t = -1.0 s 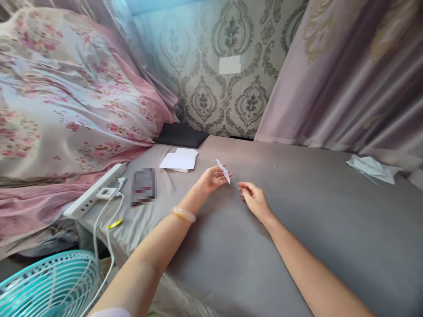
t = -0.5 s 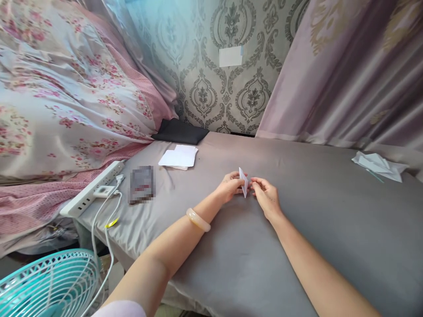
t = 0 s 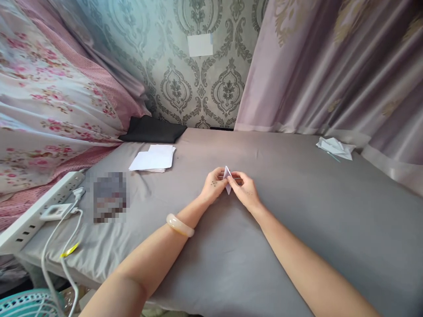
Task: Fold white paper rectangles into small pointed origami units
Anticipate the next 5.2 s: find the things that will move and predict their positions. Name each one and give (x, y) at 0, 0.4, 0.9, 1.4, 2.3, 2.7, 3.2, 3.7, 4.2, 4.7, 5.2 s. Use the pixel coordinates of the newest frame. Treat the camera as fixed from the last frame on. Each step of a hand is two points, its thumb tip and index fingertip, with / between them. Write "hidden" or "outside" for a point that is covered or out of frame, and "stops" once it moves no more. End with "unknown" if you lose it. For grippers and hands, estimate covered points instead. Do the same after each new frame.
left hand: (231, 179)/(231, 173) (229, 181)/(231, 174) (227, 181)/(234, 173) (226, 180)/(234, 171) (227, 169)/(230, 173) (229, 170)/(229, 172) (228, 171)/(229, 175) (227, 173)/(226, 176) (230, 177)/(228, 178) (231, 179)/(228, 177) (228, 174)/(227, 177)
right hand: (228, 177)/(229, 174) (232, 177)/(229, 175) (232, 179)/(231, 167) (234, 179)/(229, 168) (236, 183)/(229, 169) (227, 175)/(224, 176) (229, 175)/(226, 178) (231, 173)/(226, 177) (229, 176)/(227, 179) (226, 181)/(226, 179) (226, 182)/(226, 178)

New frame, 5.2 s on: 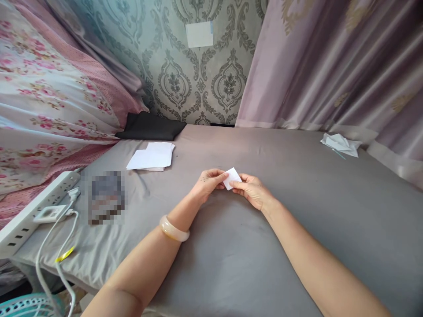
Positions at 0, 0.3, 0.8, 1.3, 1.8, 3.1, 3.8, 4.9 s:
folded white origami paper: (232, 179) (233, 179) (242, 194) (245, 196) stops
left hand: (231, 174)/(229, 177) (233, 175)/(231, 178) (241, 187)/(239, 186) (240, 191)/(242, 185) (240, 201)/(238, 200) (235, 193)/(235, 197) (236, 192)/(233, 197) (237, 193)/(247, 195)
right hand: (229, 182)/(229, 177) (232, 176)/(231, 176) (241, 187)/(239, 188) (250, 191)/(242, 188) (257, 205)/(248, 204) (254, 194)/(253, 200) (253, 195)/(253, 201) (258, 197)/(252, 198)

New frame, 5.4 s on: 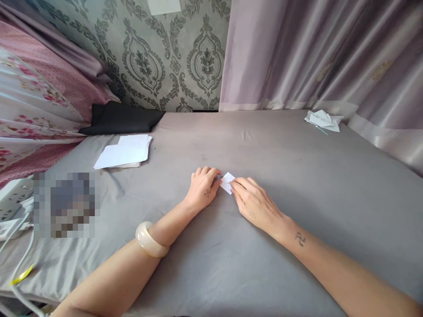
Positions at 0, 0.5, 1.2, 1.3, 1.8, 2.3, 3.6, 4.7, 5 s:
folded white origami paper: (227, 182) (227, 182) (226, 182) (227, 182) (231, 185) (232, 171) (228, 177) stops
left hand: (219, 180)/(222, 176) (210, 182)/(218, 181) (218, 181)/(219, 180) (218, 180)/(219, 180) (221, 179)/(220, 178) (227, 176)/(225, 176) (221, 180)/(221, 183) (221, 179)/(217, 184) (221, 179)/(217, 181)
right hand: (235, 190)/(227, 188) (227, 194)/(224, 182) (230, 184)/(233, 194) (230, 181)/(232, 187) (232, 181)/(234, 180) (232, 175)/(230, 172) (235, 179)/(235, 185) (233, 178)/(237, 184) (235, 180)/(242, 183)

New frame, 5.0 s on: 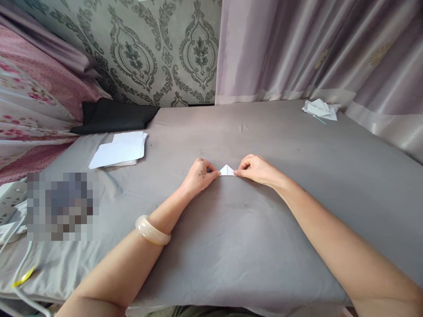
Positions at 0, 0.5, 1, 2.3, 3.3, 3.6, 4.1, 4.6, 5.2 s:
folded white origami paper: (227, 171) (226, 171) (228, 171) (222, 171) (226, 173) (227, 167) (235, 174) (226, 165) (229, 164)
left hand: (219, 173)/(216, 175) (216, 173)/(217, 173) (216, 173)/(225, 174) (210, 171)/(213, 168) (228, 170)/(226, 170) (225, 167)/(223, 170) (232, 174)/(229, 180) (222, 164)/(223, 171) (228, 170)/(227, 172)
right hand: (234, 173)/(241, 176) (235, 172)/(242, 175) (236, 172)/(239, 174) (222, 170)/(224, 175) (234, 166)/(229, 159) (229, 166)/(224, 166) (236, 161)/(232, 169) (236, 162)/(234, 163) (231, 168)/(235, 171)

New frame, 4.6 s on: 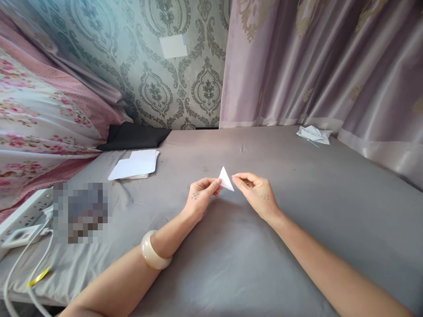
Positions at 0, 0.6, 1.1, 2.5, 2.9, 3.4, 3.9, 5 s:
folded white origami paper: (225, 180) (228, 180) (230, 184) (227, 183) (227, 188) (226, 191) (226, 187) (226, 186)
right hand: (234, 178)/(232, 179) (229, 183)/(234, 187) (233, 185)/(228, 187) (229, 186)/(227, 184) (228, 186)/(227, 188) (225, 183)/(224, 190) (226, 181)/(226, 190) (231, 184)/(227, 188)

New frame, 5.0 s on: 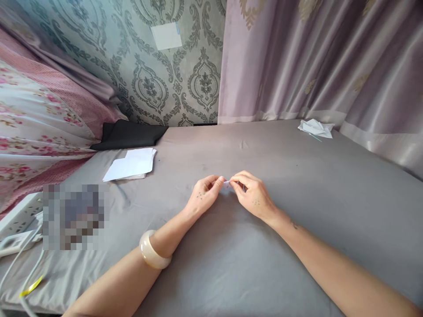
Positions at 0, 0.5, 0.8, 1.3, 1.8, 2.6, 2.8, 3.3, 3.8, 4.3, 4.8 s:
folded white origami paper: (227, 184) (228, 185) (228, 185) (228, 188) (226, 190) (227, 190) (226, 190) (228, 189) (227, 190) (230, 193) (229, 195)
left hand: (226, 179)/(228, 183) (230, 185)/(232, 183) (228, 186)/(232, 183) (227, 186)/(231, 185) (218, 190)/(224, 186) (220, 193)/(225, 193) (220, 193)/(224, 195) (220, 192)/(226, 194) (222, 192)/(225, 191) (223, 193)/(228, 196) (223, 193)/(226, 196)
right hand: (233, 182)/(228, 186) (232, 182)/(227, 184) (232, 182)/(227, 185) (233, 183)/(229, 186) (235, 186)/(231, 189) (235, 193)/(231, 195) (234, 193)/(232, 198) (235, 189)/(225, 184) (231, 190)/(228, 189) (232, 192)/(233, 194) (232, 192)/(229, 197)

